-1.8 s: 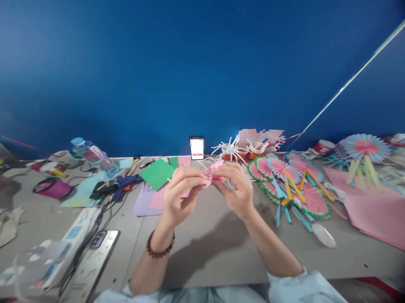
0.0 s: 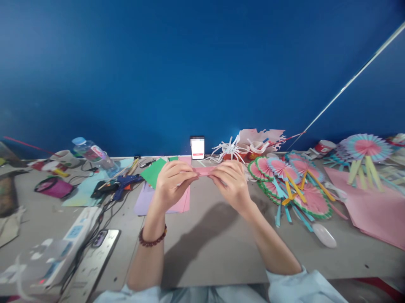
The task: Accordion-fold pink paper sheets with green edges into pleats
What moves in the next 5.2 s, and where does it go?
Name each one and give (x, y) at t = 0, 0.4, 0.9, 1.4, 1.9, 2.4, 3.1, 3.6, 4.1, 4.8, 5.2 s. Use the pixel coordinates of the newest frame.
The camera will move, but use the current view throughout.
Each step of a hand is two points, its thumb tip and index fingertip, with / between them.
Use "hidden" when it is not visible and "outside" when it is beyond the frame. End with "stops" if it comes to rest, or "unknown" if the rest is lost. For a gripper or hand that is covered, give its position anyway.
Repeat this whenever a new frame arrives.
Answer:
pink pleated paper sheet with green edges: (204, 171) (205, 172) (204, 169) (202, 169) (204, 168) (204, 166) (205, 164) (206, 166) (208, 172) (210, 185) (212, 187)
left hand: (197, 177)/(198, 177) (199, 177)/(201, 178) (196, 176)/(195, 181) (192, 175)/(194, 177) (192, 175)/(195, 176) (188, 174)/(191, 175) (187, 173)/(189, 173) (187, 173)/(189, 174) (198, 173)/(200, 165) (210, 182)/(209, 170) (205, 180)/(204, 165)
right hand: (213, 174)/(208, 177) (213, 175)/(208, 178) (217, 173)/(213, 173) (218, 173)/(210, 170) (220, 172)/(212, 169) (223, 171)/(214, 168) (224, 170)/(222, 164) (230, 167)/(224, 169) (215, 176)/(211, 167) (209, 182)/(208, 179) (213, 181)/(212, 178)

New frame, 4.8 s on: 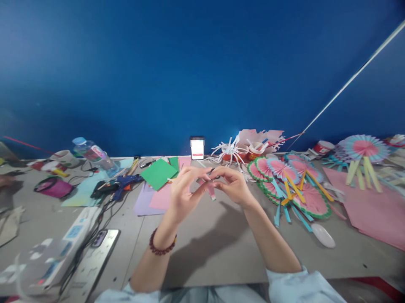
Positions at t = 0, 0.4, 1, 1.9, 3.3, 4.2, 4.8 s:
pink pleated paper sheet with green edges: (211, 185) (213, 188) (212, 188) (214, 199) (210, 172) stops
left hand: (211, 183)/(210, 170) (206, 181)/(206, 166) (212, 189)/(207, 180) (219, 204)/(208, 188) (204, 176)/(208, 174) stops
right hand: (210, 183)/(209, 179) (214, 182)/(213, 179) (215, 191)/(215, 190) (210, 204)/(211, 196) (217, 176)/(215, 174) stops

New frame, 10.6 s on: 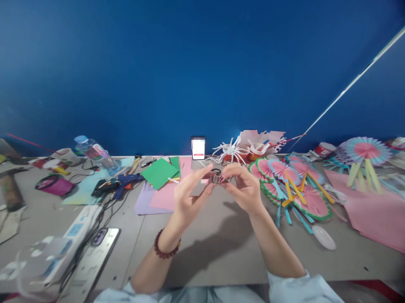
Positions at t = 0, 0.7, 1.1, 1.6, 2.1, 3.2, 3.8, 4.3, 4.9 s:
pink pleated paper sheet with green edges: (216, 179) (213, 188) (212, 188) (211, 185) (210, 181) (209, 181) (211, 190) (213, 189) (217, 208)
left hand: (211, 185)/(213, 169) (210, 179)/(214, 171) (211, 180)/(211, 175) (207, 177)/(208, 174) (207, 178)/(207, 173) (205, 176)/(209, 168) (206, 176)/(203, 169) (202, 174)/(199, 168) (206, 198)/(201, 186)
right hand: (221, 182)/(222, 178) (216, 182)/(218, 177) (217, 184)/(217, 184) (215, 186)/(213, 185) (215, 189)/(212, 184) (215, 183)/(214, 181) (225, 167)/(225, 164) (228, 166)/(225, 163) (227, 195)/(221, 193)

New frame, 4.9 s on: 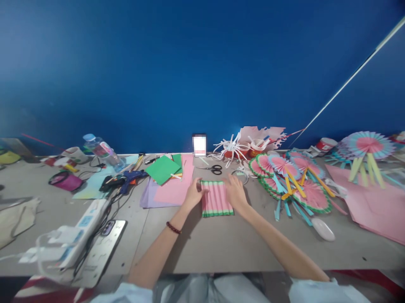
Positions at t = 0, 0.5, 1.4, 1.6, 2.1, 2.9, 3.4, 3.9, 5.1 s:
left hand: (207, 190)/(202, 179) (197, 190)/(198, 178) (205, 196)/(205, 187) (205, 196)/(205, 187) (203, 200)/(199, 185) (199, 194)/(196, 183) (202, 196)/(205, 187) (211, 199)/(210, 186) (209, 199)/(208, 186)
right hand: (226, 187)/(220, 185) (210, 201)/(209, 189) (215, 198)/(216, 186) (216, 198)/(217, 186) (215, 198)/(216, 185) (216, 197)/(215, 185) (216, 198)/(215, 187) (214, 199)/(213, 187) (209, 197)/(205, 186)

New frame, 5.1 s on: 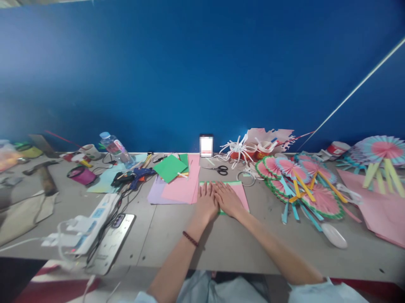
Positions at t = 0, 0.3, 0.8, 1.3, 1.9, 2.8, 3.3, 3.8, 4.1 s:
pink pleated paper sheet with green edges: (222, 198) (222, 198) (222, 198) (222, 198) (222, 198) (222, 198) (222, 198) (230, 202) (229, 196)
left hand: (216, 197)/(216, 185) (217, 197)/(215, 185) (224, 198)/(223, 187) (221, 204)/(218, 190) (215, 198)/(213, 188) (219, 198)/(219, 186) (219, 198)/(214, 184) (220, 197)/(213, 183) (226, 177)/(220, 164)
right hand: (217, 195)/(212, 185) (229, 197)/(224, 187) (231, 198)/(227, 188) (232, 198)/(228, 188) (234, 199)/(228, 190) (235, 200)/(229, 190) (244, 199)/(243, 191) (243, 193)/(241, 189) (239, 180)/(238, 180)

